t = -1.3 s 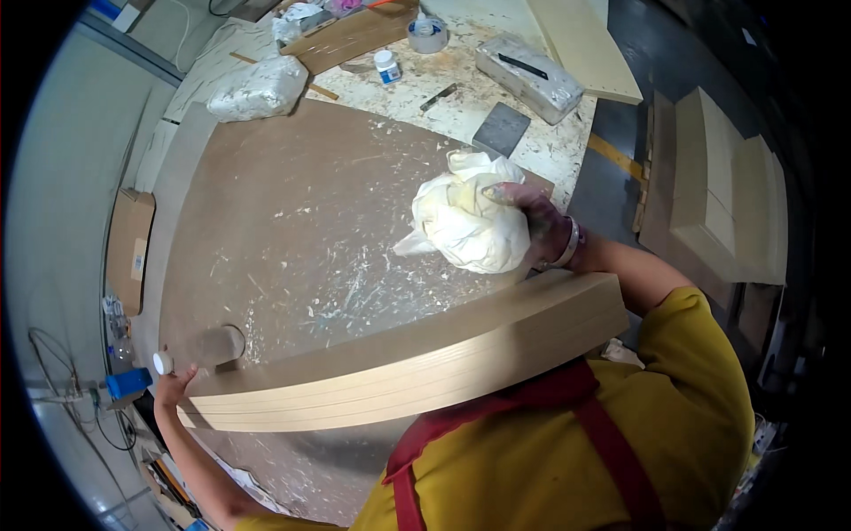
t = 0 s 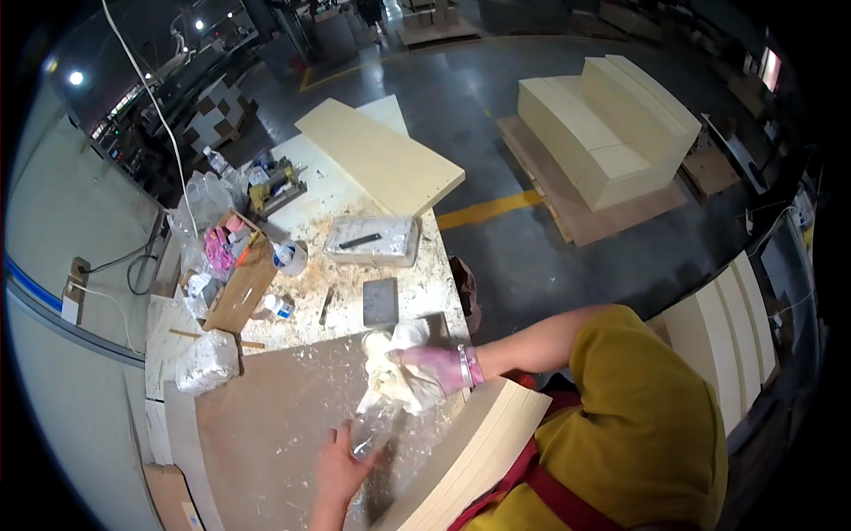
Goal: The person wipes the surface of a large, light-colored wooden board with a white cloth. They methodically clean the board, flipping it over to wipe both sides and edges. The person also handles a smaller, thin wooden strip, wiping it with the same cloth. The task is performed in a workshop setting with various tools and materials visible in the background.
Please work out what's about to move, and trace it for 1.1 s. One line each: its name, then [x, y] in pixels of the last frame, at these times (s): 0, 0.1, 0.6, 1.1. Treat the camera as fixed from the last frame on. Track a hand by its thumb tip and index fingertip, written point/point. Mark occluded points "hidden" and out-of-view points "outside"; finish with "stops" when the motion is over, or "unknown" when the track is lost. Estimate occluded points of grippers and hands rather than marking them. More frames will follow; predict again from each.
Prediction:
clear plastic bottle with white cap: [368, 437] [366, 431] [352, 433] [347, 411]
left hand: [382, 450]/[351, 418] [373, 450]/[348, 412] [351, 454]/[332, 414] [337, 437]/[329, 390]
right hand: [385, 358]/[372, 370] [397, 355]/[383, 369] [400, 349]/[381, 360] [386, 354]/[377, 368]

